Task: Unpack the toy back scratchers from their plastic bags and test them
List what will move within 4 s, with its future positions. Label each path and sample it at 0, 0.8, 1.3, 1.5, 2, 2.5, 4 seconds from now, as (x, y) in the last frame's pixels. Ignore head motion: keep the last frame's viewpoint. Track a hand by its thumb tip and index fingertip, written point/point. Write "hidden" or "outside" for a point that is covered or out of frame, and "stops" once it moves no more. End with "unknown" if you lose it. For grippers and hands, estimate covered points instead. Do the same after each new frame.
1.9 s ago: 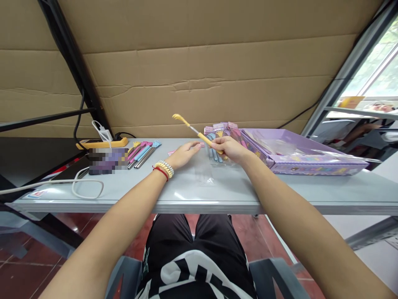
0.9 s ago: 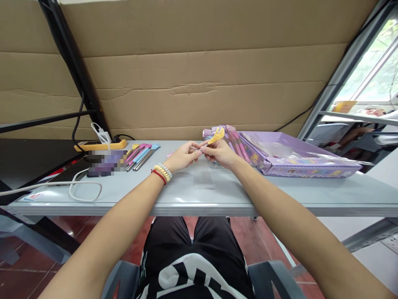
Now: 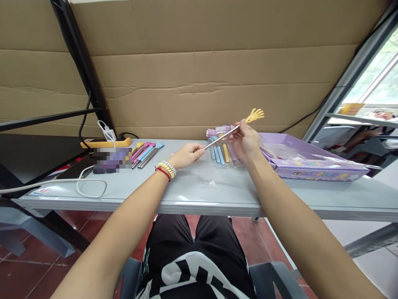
yellow telescopic back scratcher: (228, 134) (232, 126) (240, 128) (241, 128) (242, 126) (258, 127) (228, 139)
yellow handle sleeve: hidden (198, 153) (200, 153) (198, 152) (198, 155) (193, 152) (178, 147)
left hand: (208, 151)/(201, 157) (214, 155)/(208, 156) (212, 152)/(200, 160) (212, 153)/(197, 159) (214, 156)/(201, 160) (214, 156)/(194, 161) (196, 151)/(188, 159)
right hand: (239, 116)/(234, 127) (204, 130)/(220, 139) (210, 128)/(225, 137) (213, 127)/(227, 137) (205, 133)/(220, 142) (235, 121)/(238, 138) (265, 120)/(256, 125)

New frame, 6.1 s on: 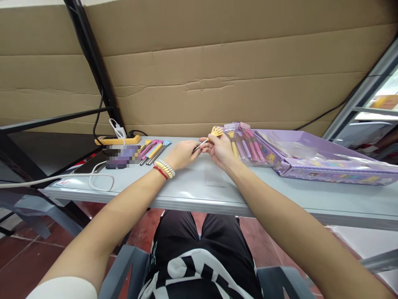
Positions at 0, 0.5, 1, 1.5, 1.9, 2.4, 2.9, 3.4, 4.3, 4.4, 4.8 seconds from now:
yellow telescopic back scratcher: (207, 140) (152, 141) (151, 149) stops
clear plastic bag: (215, 170) (215, 170) (215, 170) (215, 170) (214, 170) (218, 185) (206, 214) (186, 197) (193, 195) (190, 196) (208, 195)
pink paper label: (209, 145) (209, 145) (209, 145) (209, 145) (209, 145) (208, 155) (206, 165) (208, 150) (210, 147) (212, 149) (230, 131)
left hand: (202, 148)/(200, 151) (153, 145)/(151, 144) (153, 143)/(147, 146) (187, 140)/(187, 140) (193, 148)/(196, 145) (215, 170)/(213, 151) (212, 168)/(207, 156) (207, 153)/(207, 141) (208, 150)/(211, 134) (210, 153)/(212, 136) (205, 152)/(204, 142)
right hand: (207, 134)/(213, 133) (218, 124)/(220, 130) (220, 119)/(219, 128) (217, 131)/(219, 139) (206, 161)/(208, 164) (215, 153)/(210, 146) (214, 163)/(205, 154) (216, 146)/(215, 139) (212, 146)/(215, 147) (213, 145)/(216, 147) (232, 126)/(236, 131)

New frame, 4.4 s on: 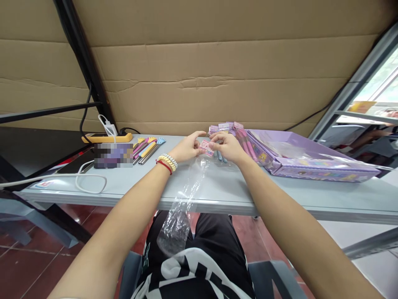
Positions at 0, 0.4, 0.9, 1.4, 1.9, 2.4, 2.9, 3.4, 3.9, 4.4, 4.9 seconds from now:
clear plastic bag: (185, 196) (202, 194) (204, 194) (202, 195) (202, 196) (192, 149) (243, 112) (279, 125) hidden hidden hidden
pink paper label: (206, 148) (225, 130) (193, 144) (180, 152) stops
left hand: (204, 152)/(207, 135) (200, 152)/(198, 141) (189, 140)/(191, 141) (174, 149)/(176, 149) (206, 149)/(203, 153) (166, 121)/(170, 131) (169, 118)/(170, 122) (184, 130)/(182, 131) (189, 138)/(188, 138) (193, 143)/(192, 144) (194, 147)/(193, 150)
right hand: (208, 145)/(211, 146) (227, 126)/(230, 130) (208, 143)/(208, 147) (204, 162)/(207, 158) (206, 149)/(208, 147) (201, 157)/(197, 151) (238, 118)/(239, 124) (285, 114)/(274, 122) (273, 119)/(292, 118) (264, 125)/(276, 117) (224, 151)/(229, 150)

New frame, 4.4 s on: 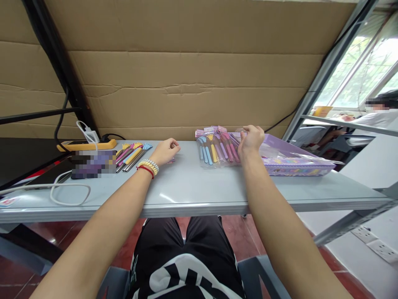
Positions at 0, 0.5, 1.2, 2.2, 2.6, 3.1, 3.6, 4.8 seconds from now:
yellow telescopic back scratcher: (213, 148) (213, 148) (212, 145) (175, 141) (160, 134) (166, 134) (168, 136) (178, 139)
yellow handle sleeve: (215, 154) (215, 154) (213, 150) (182, 150) (175, 141) (180, 140) (181, 144) (188, 145)
clear plastic bag: (213, 149) (213, 149) (212, 146) (170, 137) (157, 133) (162, 132) stops
left hand: (179, 148)/(179, 149) (181, 152)/(180, 154) (181, 156)/(181, 157) (181, 137)/(178, 144) (162, 128)/(160, 135) (166, 129)/(164, 134) (171, 131)/(168, 135) (158, 125)/(160, 129)
right hand: (244, 129)/(254, 122) (210, 154)/(215, 153) (214, 154)/(216, 152) (186, 155)/(189, 157) (199, 149)/(196, 149) (197, 146)/(191, 148) (191, 150)/(191, 147) (193, 149)/(196, 152)

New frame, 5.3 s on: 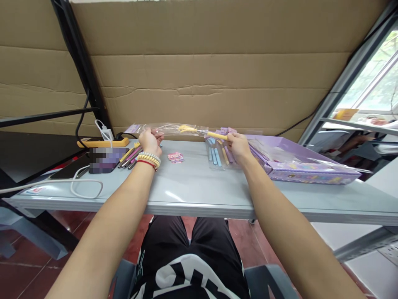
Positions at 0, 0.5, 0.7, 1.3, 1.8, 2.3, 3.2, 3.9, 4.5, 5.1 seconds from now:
yellow telescopic back scratcher: (206, 132) (222, 126) (228, 117) (225, 134) (218, 140) (207, 145) (222, 126) (233, 127) (253, 130) (184, 142)
yellow handle sleeve: (216, 140) (231, 135) (229, 129) (212, 145) (205, 149) hidden hidden (193, 150) (185, 148) (159, 140)
clear plastic bag: (167, 130) (171, 147) (174, 154) (175, 172) stops

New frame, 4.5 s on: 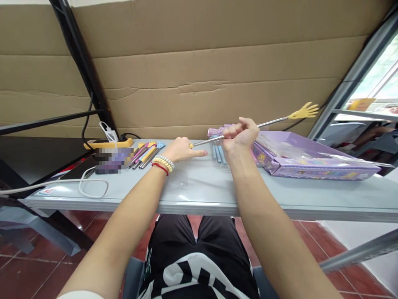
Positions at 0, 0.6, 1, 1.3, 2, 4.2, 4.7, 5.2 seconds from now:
yellow telescopic back scratcher: (258, 125) (187, 140) (178, 141) (190, 145) (190, 138) hidden (164, 150) (166, 150)
yellow handle sleeve: (188, 147) (162, 139) (145, 126) (145, 131) (144, 136) hidden hidden hidden
left hand: (202, 154)/(182, 153) (163, 118)/(167, 126) (156, 122)/(150, 128) (178, 120)/(172, 133) (148, 136)/(145, 137) unknown
right hand: (245, 115)/(250, 130) (199, 151)/(202, 154) (200, 154)/(208, 157) (189, 152)/(195, 149) (192, 145)/(195, 149) (191, 136)/(191, 149) (187, 148)/(195, 158) (186, 150)/(196, 158)

